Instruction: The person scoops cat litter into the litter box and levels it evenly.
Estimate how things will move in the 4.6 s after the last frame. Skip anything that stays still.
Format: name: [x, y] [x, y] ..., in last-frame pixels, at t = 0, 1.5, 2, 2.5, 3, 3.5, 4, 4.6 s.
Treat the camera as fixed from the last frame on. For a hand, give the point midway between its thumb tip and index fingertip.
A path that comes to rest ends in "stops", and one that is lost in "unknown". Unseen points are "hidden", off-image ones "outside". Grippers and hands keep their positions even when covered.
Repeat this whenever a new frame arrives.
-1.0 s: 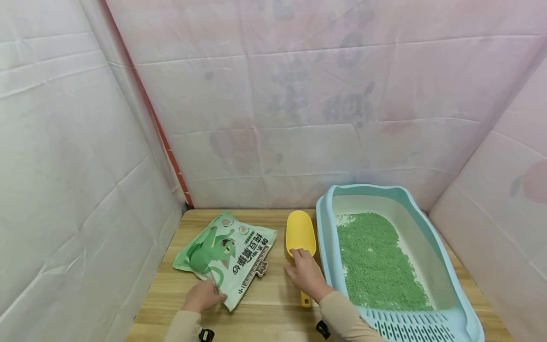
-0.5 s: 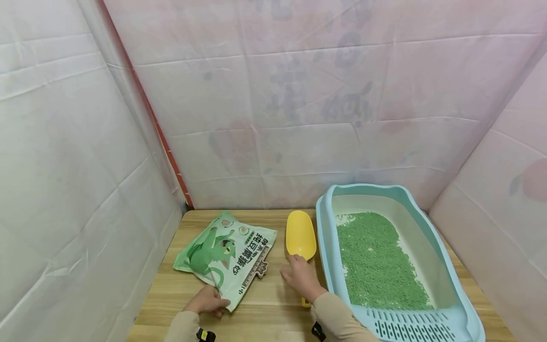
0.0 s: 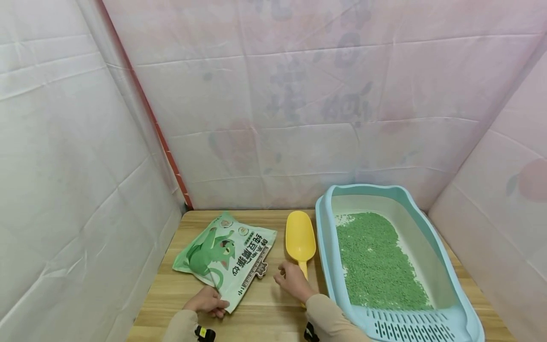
metal bag clip: [257, 268] [258, 268] [257, 268] [257, 268] [258, 270] [263, 281] [261, 288] [263, 296]
right hand: [284, 277] [272, 275] [269, 274] [269, 275] [270, 278] [275, 288] [273, 295] [275, 304]

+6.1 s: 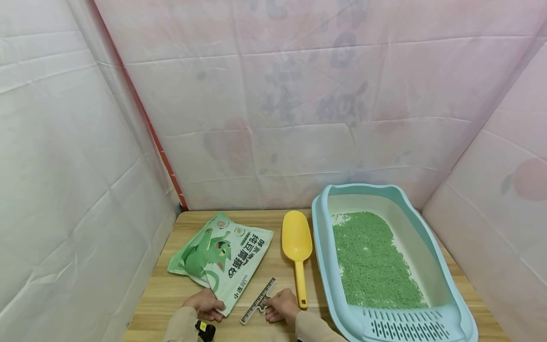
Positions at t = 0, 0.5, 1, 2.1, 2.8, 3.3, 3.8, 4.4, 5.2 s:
metal bag clip: [260, 302] [259, 311] [259, 317] stops
left hand: [228, 318] [228, 318] [227, 316] [234, 285] [251, 286] [255, 290] [255, 285] [252, 283] [247, 280]
right hand: [271, 312] [274, 323] [276, 330] [271, 298] [268, 284] [266, 277] [270, 281] [274, 283] [275, 284]

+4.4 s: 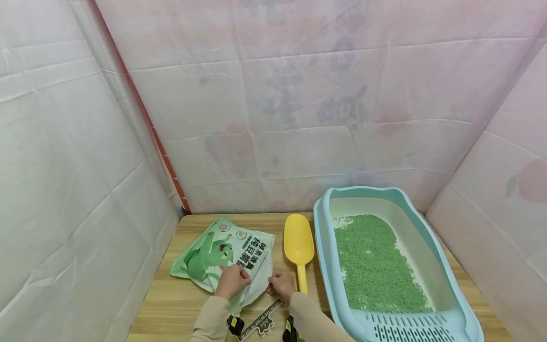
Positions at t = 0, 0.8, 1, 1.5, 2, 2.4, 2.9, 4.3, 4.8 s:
left hand: [254, 286] [249, 283] [246, 280] [237, 267] stops
right hand: [276, 286] [277, 287] [278, 287] [278, 288] [278, 288] [278, 288] [280, 286] [302, 277] [308, 279]

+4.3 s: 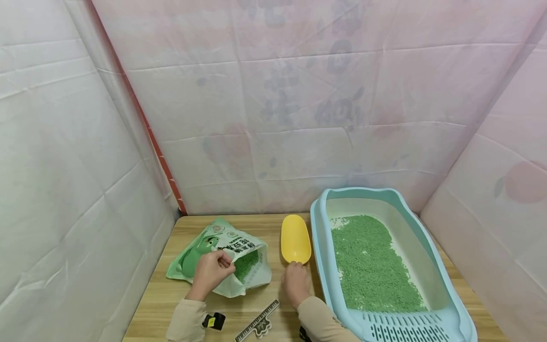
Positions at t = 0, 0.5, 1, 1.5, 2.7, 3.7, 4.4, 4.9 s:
right hand: [299, 278] [305, 279] [305, 280] [307, 283] [305, 275] [313, 271] [325, 277] [334, 284]

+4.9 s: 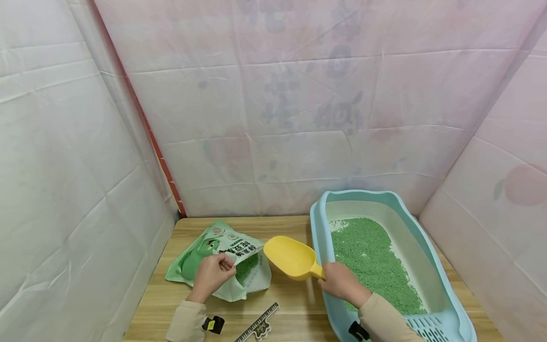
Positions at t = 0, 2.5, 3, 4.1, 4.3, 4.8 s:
yellow plastic scoop: [300, 263] [288, 286] [286, 282] [268, 277] [264, 277] [256, 276]
right hand: [334, 287] [324, 300] [319, 296] [295, 291] [290, 291] [279, 295]

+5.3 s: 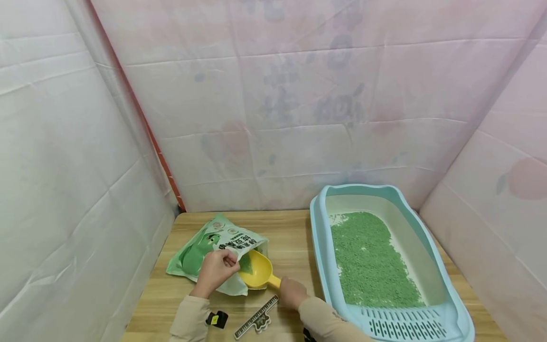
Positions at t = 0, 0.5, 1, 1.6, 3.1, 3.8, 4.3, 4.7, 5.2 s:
yellow plastic scoop: [257, 271] [258, 271] [258, 270] [260, 269] [278, 273] [291, 266] [298, 257] [308, 245] [323, 235]

